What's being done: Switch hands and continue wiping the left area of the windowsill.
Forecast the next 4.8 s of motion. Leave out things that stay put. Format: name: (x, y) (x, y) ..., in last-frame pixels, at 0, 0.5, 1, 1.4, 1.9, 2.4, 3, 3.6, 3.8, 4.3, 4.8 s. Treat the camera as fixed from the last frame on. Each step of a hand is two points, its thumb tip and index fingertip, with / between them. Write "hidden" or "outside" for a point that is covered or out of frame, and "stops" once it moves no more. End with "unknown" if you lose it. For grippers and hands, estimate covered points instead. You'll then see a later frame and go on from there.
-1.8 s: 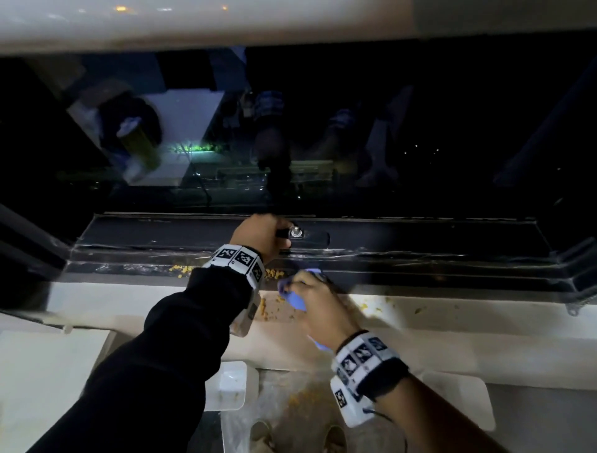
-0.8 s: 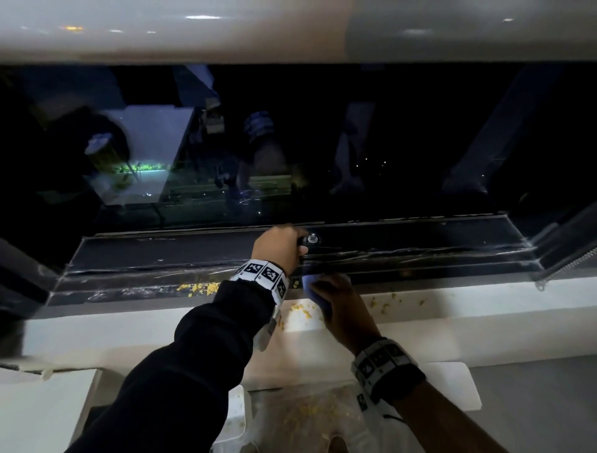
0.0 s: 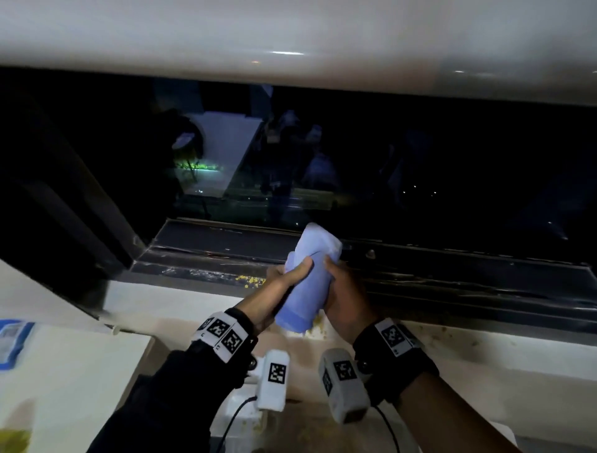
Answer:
blue cloth: (307, 279) (271, 287) (158, 264) (169, 270) (164, 270) (236, 281) (142, 268) (166, 261) (144, 261) (194, 276) (128, 280)
left hand: (316, 260)/(318, 275) (276, 278)/(279, 275) (176, 278)/(164, 273) (194, 273)/(166, 278) (180, 274)/(169, 271) (253, 294)/(251, 287) (159, 269)/(155, 272) (181, 272)/(178, 268) (144, 260)/(143, 262) (208, 290)/(203, 280) (141, 279)/(141, 284)
right hand: (320, 252)/(312, 259) (292, 272)/(292, 272) (360, 249)/(373, 237) (348, 253)/(351, 253) (345, 255)/(348, 253) (343, 253)/(347, 253) (345, 256)/(347, 253) (338, 256)/(340, 253) (335, 248)/(336, 255) (346, 246)/(348, 252) (347, 246)/(351, 251)

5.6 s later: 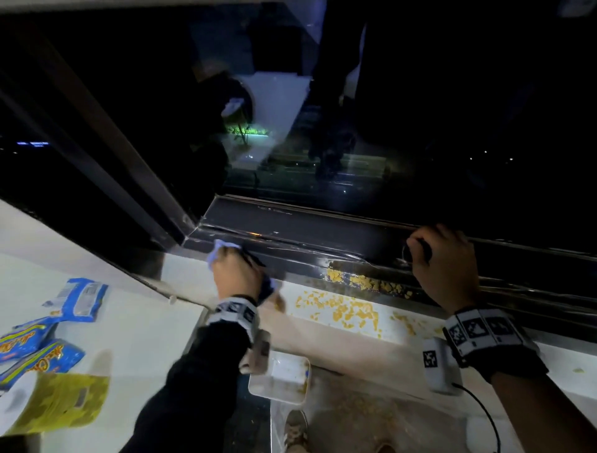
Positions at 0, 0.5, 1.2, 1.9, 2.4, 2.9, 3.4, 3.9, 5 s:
blue cloth: (235, 258) (202, 254) (196, 253) (263, 263) (350, 290) (381, 297) (415, 304) (400, 303) (377, 296)
left hand: (243, 256)/(245, 264) (201, 254)/(202, 257) (198, 252)/(198, 256) (272, 268)/(276, 265) (370, 297)/(364, 291) (383, 301)/(393, 293) (426, 319)/(436, 294) (407, 318)/(414, 290) (376, 310)/(370, 288)
right hand: (417, 241)/(415, 245) (416, 239)/(417, 244) (416, 236)/(418, 243) (423, 245)/(421, 241) (424, 247)/(420, 244) (429, 249)/(421, 244) stops

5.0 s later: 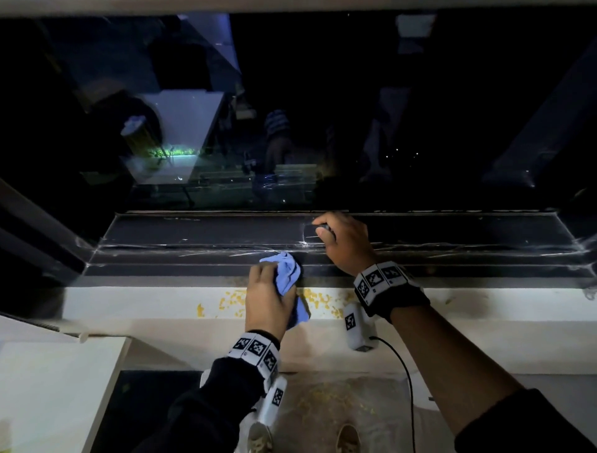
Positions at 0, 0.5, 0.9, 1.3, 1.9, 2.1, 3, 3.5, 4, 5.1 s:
blue cloth: (286, 278) (309, 287) (319, 275) (301, 286) (298, 298) (211, 276) (148, 267) (115, 262) (223, 268) (329, 293)
left hand: (288, 291)/(279, 273) (311, 275)/(307, 273) (297, 298)/(311, 273) (299, 285)/(301, 271) (293, 284)/(293, 275) (204, 275)/(199, 264) unknown

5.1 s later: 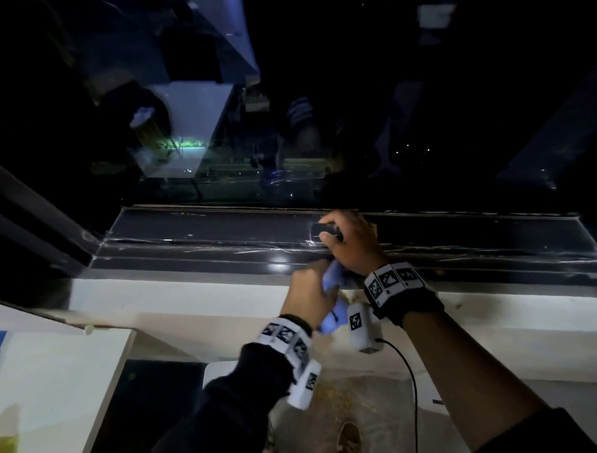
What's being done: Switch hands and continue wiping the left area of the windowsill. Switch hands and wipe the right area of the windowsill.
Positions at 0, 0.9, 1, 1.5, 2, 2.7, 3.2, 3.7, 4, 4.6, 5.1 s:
blue cloth: (333, 296) (350, 312) (349, 317) (359, 302) (433, 308) (508, 308) (452, 309) (399, 303) (453, 301) (401, 298) (362, 303)
left hand: (331, 284)/(335, 276) (337, 278)/(337, 276) (342, 280)/(339, 277) (341, 277)/(339, 267) (354, 244)/(350, 218) (359, 250)/(354, 224) (330, 249)/(339, 218) (328, 247)/(331, 217) stops
right hand: (322, 235)/(321, 225) (349, 304)/(350, 284) (351, 298)/(339, 294) (359, 284)/(362, 276) (438, 293)/(438, 286) (485, 314)/(494, 298) (450, 324)/(448, 301) (394, 315)/(383, 304) (442, 316)/(441, 297) (401, 311)/(391, 296) (367, 309)/(357, 297)

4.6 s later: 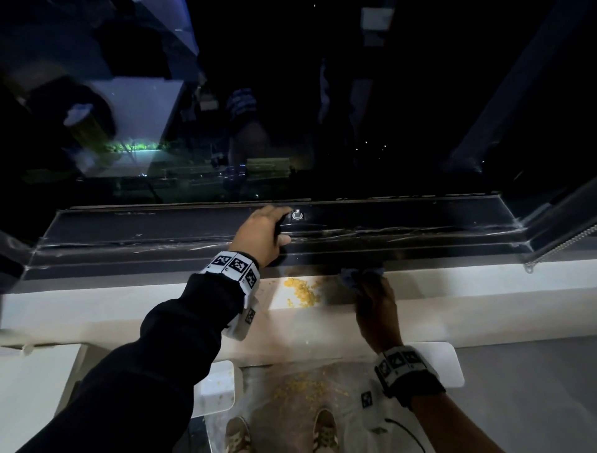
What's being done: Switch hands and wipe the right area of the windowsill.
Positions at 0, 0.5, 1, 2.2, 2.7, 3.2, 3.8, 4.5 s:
blue cloth: (359, 279) (323, 287) (304, 291) (286, 285) (273, 297) (264, 314) (273, 325) (262, 291)
right hand: (359, 291)/(350, 278) (328, 293)/(318, 282) (314, 300)/(297, 289) (295, 298)/(275, 291) (290, 307)/(271, 300) (273, 311)/(262, 313) (272, 329)/(270, 328) (270, 295)/(253, 288)

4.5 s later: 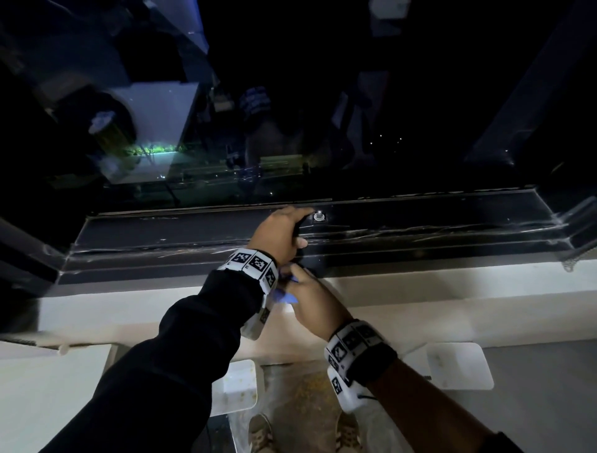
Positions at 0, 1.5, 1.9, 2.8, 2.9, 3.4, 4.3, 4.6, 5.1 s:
blue cloth: (285, 293) (348, 301) (446, 279) (330, 292) (327, 299) (406, 280) (317, 327) (310, 301) (341, 295)
right hand: (292, 297)/(275, 290) (356, 300)/(343, 295) (433, 293)/(436, 274) (318, 304)/(313, 276) (312, 314)/(305, 291) (397, 281)/(394, 272) (318, 320)/(303, 316) (308, 320)/(293, 296) (350, 309)/(333, 294)

